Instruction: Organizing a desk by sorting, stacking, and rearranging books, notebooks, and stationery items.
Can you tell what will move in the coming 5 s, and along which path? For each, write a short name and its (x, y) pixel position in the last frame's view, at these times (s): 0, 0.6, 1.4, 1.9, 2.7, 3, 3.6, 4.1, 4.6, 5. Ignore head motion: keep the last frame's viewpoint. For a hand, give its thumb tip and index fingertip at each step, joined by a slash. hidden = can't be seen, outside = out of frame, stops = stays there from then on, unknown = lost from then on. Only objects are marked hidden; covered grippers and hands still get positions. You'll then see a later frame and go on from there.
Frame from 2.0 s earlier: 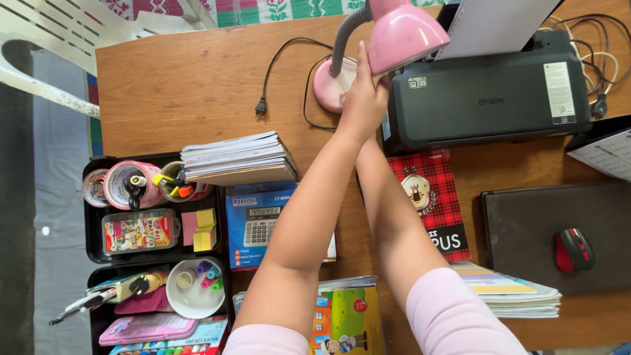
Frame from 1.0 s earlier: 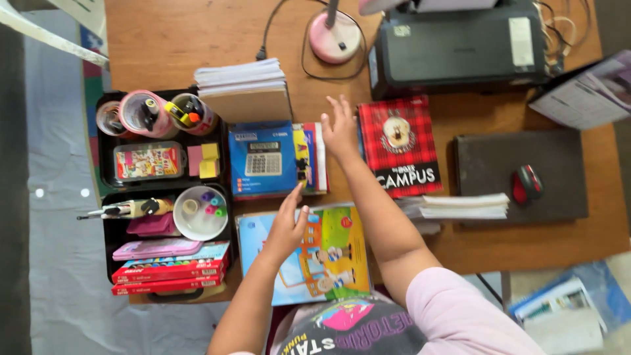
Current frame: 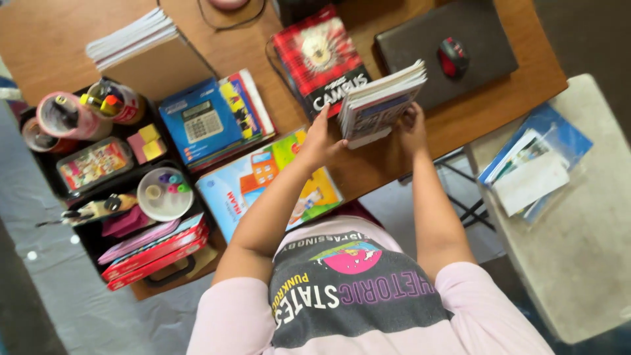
stack of notebooks with blue picture cover: (381, 105) (383, 102) (333, 47) (257, 12) (238, 1) (235, 2) outside (231, 1) outside outside
left hand: (347, 141)/(329, 101) (368, 118)/(358, 103) (314, 67)/(295, 50) (246, 23)/(225, 14) (223, 11)/(211, 2) (217, 17)/(201, 4) (209, 21)/outside (208, 17)/outside (203, 8)/outside (193, 66)/(156, 19)
right hand: (395, 117)/(411, 99) (393, 116)/(393, 92) (382, 49)/(370, 29) (276, 45)/outside (251, 7)/outside (250, 6)/outside (244, 6)/outside (248, 10)/outside (265, 21)/(273, 4) (166, 41)/(147, 25)

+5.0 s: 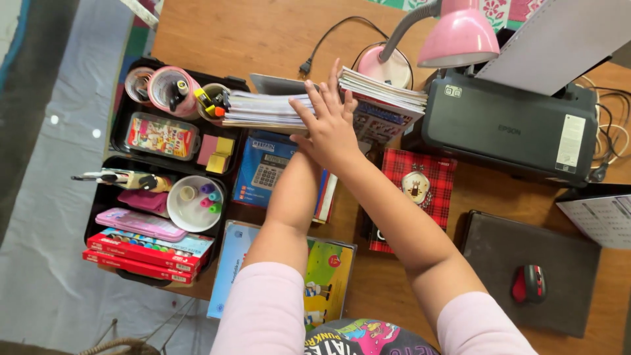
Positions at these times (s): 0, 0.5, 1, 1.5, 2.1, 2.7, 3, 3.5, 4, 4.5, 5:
stack of notebooks with blue picture cover: (381, 106) (383, 107) (384, 107) (365, 111) (356, 122) (357, 126) stops
stack of notebooks with brown cover: (268, 110) (278, 101) (280, 95) (283, 96) (281, 98) (280, 98) (275, 100) stops
red plaid Campus notebooks: (416, 197) (416, 197) (416, 197) (416, 197) (416, 197) (416, 197) (416, 197) (410, 203) (411, 205) (404, 205) (391, 203)
left hand: (306, 137)/(309, 88) (355, 77)/(322, 70) (296, 113)/(303, 60) (284, 104)/(307, 73) (286, 111)/(307, 75) (299, 122)/(310, 70) (298, 126)/(315, 74) (307, 121)/(309, 82) stops
right hand: (304, 124)/(299, 105) (302, 109)/(295, 79) (318, 120)/(312, 72) (364, 107)/(358, 73) (348, 121)/(339, 91) (336, 123)/(337, 82) (420, 153)/(434, 130) (423, 210)/(434, 211) (426, 208)/(425, 217) (422, 208)/(420, 216) (411, 203)/(406, 213)

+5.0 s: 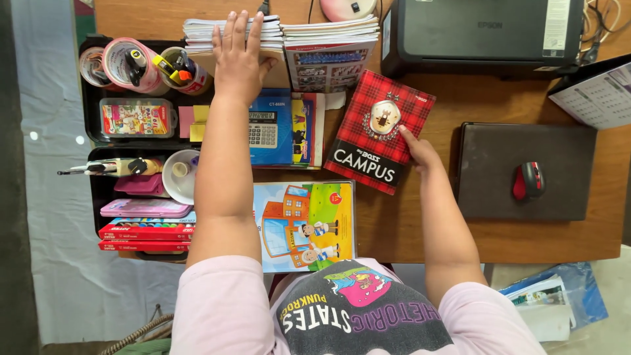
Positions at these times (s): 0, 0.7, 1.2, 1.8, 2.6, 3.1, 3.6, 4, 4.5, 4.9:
stack of notebooks with brown cover: (235, 46) (235, 46) (234, 45) (234, 45) (233, 47) (232, 49) (230, 54) (234, 59) (239, 49) (237, 48)
red plaid Campus notebooks: (381, 131) (375, 131) (388, 140) (353, 129) (346, 130) (341, 127) stops
left hand: (272, 56)/(259, 14) (271, 55)/(258, 14) (268, 54)/(258, 13) (272, 54)/(259, 11) (274, 59)/(261, 15) (275, 60)/(261, 16) (261, 65)/(256, 18) (248, 69)/(245, 37) (237, 59)/(248, 33) (235, 58)/(243, 34)
right hand: (399, 126)/(398, 139) (394, 129)/(389, 130) (404, 145)/(402, 130) (369, 130)/(367, 119) (374, 141)/(385, 130) (339, 143)/(363, 119) (314, 140)/(326, 110) (270, 167)/(259, 135) (264, 149)/(280, 110) (264, 129)/(287, 119)

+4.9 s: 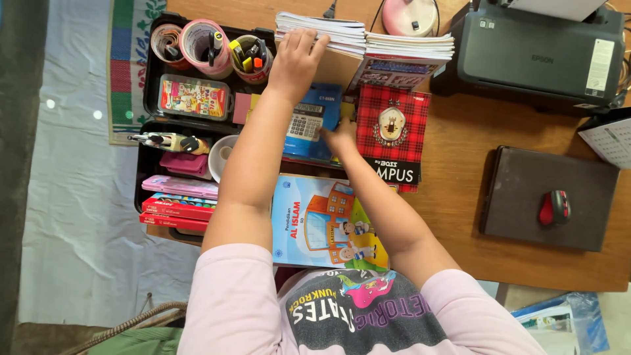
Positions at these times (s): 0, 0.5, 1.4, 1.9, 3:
blue Citizen calculator box: (308, 121) (316, 113) (314, 97) stops
left hand: (308, 55)/(325, 35) (297, 56)/(317, 30) (278, 109)/(275, 84) (283, 160)/(275, 137) (283, 218)/(266, 205)
right hand: (316, 127)/(337, 121) (339, 120)/(343, 106) (335, 104)/(348, 87) (347, 104)/(367, 82) (359, 227)/(376, 219)

